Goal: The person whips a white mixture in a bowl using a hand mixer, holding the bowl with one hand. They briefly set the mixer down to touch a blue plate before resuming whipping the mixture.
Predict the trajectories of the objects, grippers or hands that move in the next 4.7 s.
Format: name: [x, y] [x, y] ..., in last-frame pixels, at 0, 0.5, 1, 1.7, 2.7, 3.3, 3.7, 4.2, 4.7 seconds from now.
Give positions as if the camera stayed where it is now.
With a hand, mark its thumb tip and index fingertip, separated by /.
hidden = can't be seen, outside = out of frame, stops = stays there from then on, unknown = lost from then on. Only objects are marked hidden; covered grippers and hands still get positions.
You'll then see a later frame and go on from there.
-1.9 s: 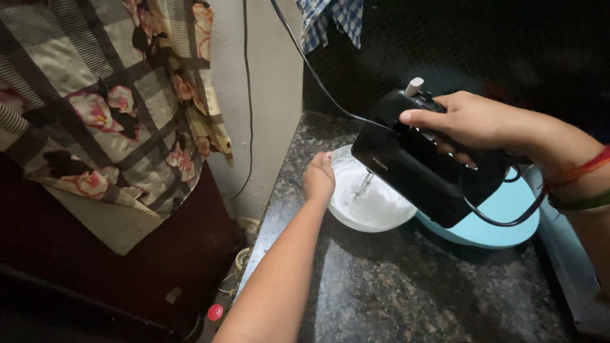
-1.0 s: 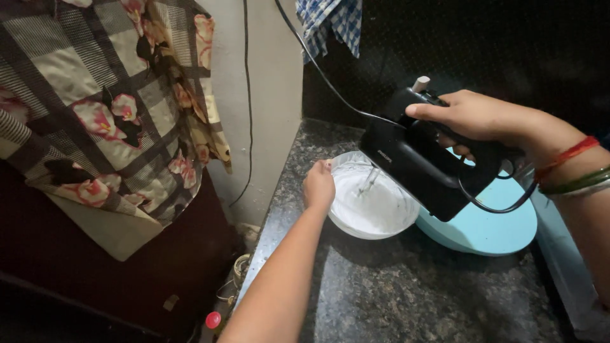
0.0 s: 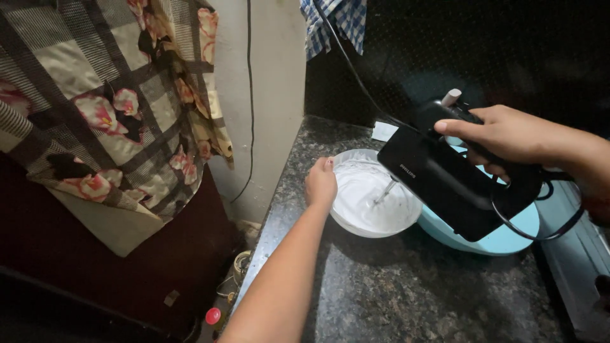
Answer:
black electric hand mixer: [456, 173] [425, 155] [429, 169] [434, 157] [441, 169] [433, 170] [431, 172] [423, 168] [427, 172]
left hand: [329, 160]/[330, 160] [328, 159]/[327, 160] [328, 158]/[328, 159] [333, 160]/[333, 164] [343, 161]/[344, 162] [325, 144]/[333, 160] [287, 149]/[320, 154] [290, 161]/[311, 174] [320, 170]/[321, 174]
right hand: [435, 127]/[474, 157] [405, 108]/[424, 133] [401, 129]/[440, 152] [422, 107]/[443, 137] [418, 136]/[448, 151] [410, 132]/[437, 150] [406, 129]/[432, 151] [400, 124]/[422, 148] [399, 131]/[433, 155]

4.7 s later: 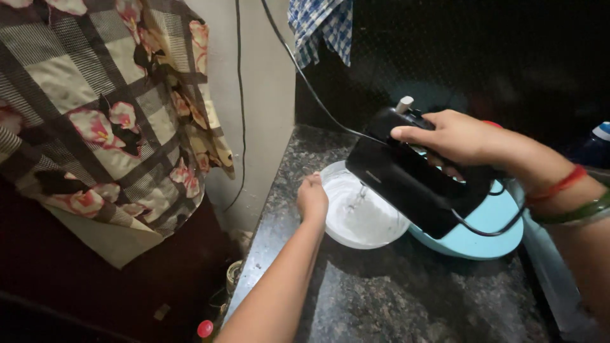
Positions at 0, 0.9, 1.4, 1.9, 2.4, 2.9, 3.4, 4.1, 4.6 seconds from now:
black electric hand mixer: [419, 175] [426, 184] [425, 183] [430, 178] [429, 182] [422, 180] [422, 178] [453, 180] [449, 180]
right hand: [391, 135]/[425, 158] [398, 144]/[423, 163] [396, 136]/[417, 159] [406, 130]/[423, 155] [407, 135]/[420, 156] [406, 134]/[422, 156] [408, 135]/[425, 154] [417, 141]/[441, 152] [414, 142]/[440, 154]

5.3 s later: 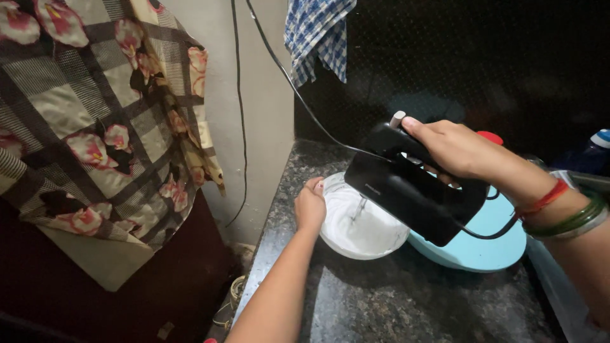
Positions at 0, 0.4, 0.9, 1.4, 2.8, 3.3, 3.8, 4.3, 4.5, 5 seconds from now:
black electric hand mixer: [417, 185] [430, 192] [406, 184] [430, 199] [429, 199] [411, 177] [425, 178] [425, 175] [408, 182] [407, 185]
right hand: [406, 120]/[418, 161] [402, 141]/[430, 165] [382, 137]/[404, 161] [404, 150]/[431, 178] [401, 152]/[429, 178] [394, 135]/[411, 143] [396, 143]/[420, 148] [393, 142]/[417, 153] [394, 140]/[413, 162] [384, 141]/[410, 163]

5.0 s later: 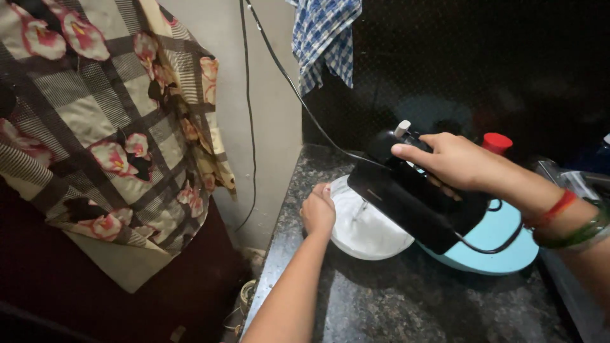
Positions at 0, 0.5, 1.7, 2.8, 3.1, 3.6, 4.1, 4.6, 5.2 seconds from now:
black electric hand mixer: [418, 192] [421, 194] [431, 202] [428, 201] [419, 196] [416, 192] [426, 194] [439, 204] [442, 197]
right hand: [395, 148]/[421, 170] [399, 146]/[419, 172] [401, 153]/[428, 180] [398, 152]/[432, 182] [394, 148]/[431, 180] [389, 146]/[419, 174] [401, 147]/[432, 173] [402, 162]/[430, 181] [407, 161]/[437, 180]

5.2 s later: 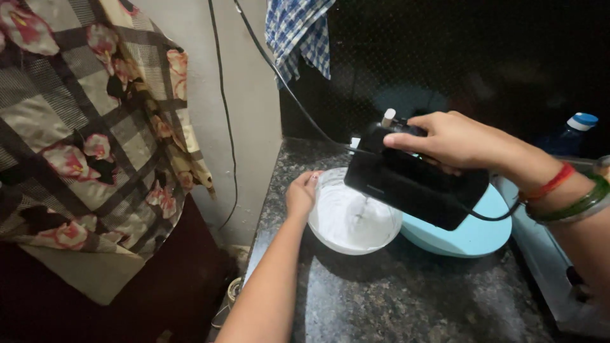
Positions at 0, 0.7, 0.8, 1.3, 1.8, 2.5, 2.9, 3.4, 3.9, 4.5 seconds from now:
black electric hand mixer: [417, 176] [397, 177] [407, 182] [404, 180] [402, 178] [411, 178] [414, 191] [406, 185] [401, 186] [404, 190]
right hand: [382, 143]/[411, 161] [383, 138]/[403, 157] [383, 141]/[405, 161] [378, 141]/[406, 159] [376, 139]/[404, 157] [394, 120]/[403, 154] [387, 137]/[409, 169] [377, 149]/[400, 160] [372, 149]/[394, 159] [375, 150]/[400, 161]

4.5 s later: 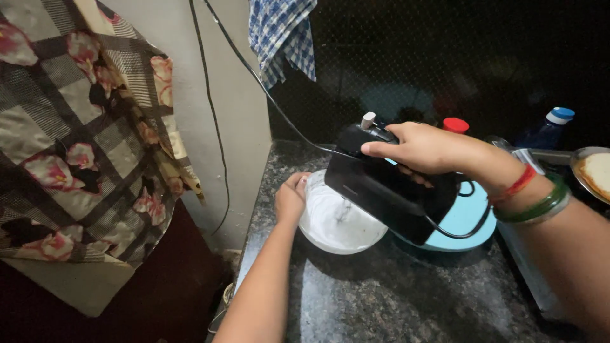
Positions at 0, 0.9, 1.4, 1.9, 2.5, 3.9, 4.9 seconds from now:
black electric hand mixer: [392, 186] [389, 183] [391, 180] [396, 196] [378, 180] [380, 186] [378, 170]
left hand: [304, 178]/[307, 175] [284, 183]/[292, 191] [293, 203]/[289, 197] [299, 183]/[299, 179] [295, 192]/[295, 188] [293, 182]/[291, 178] [296, 182]/[296, 181]
right hand: [362, 148]/[388, 158] [361, 146]/[385, 159] [362, 144]/[394, 161] [364, 159]/[391, 169] [352, 144]/[375, 155] [358, 152]/[384, 164] [357, 134]/[377, 148]

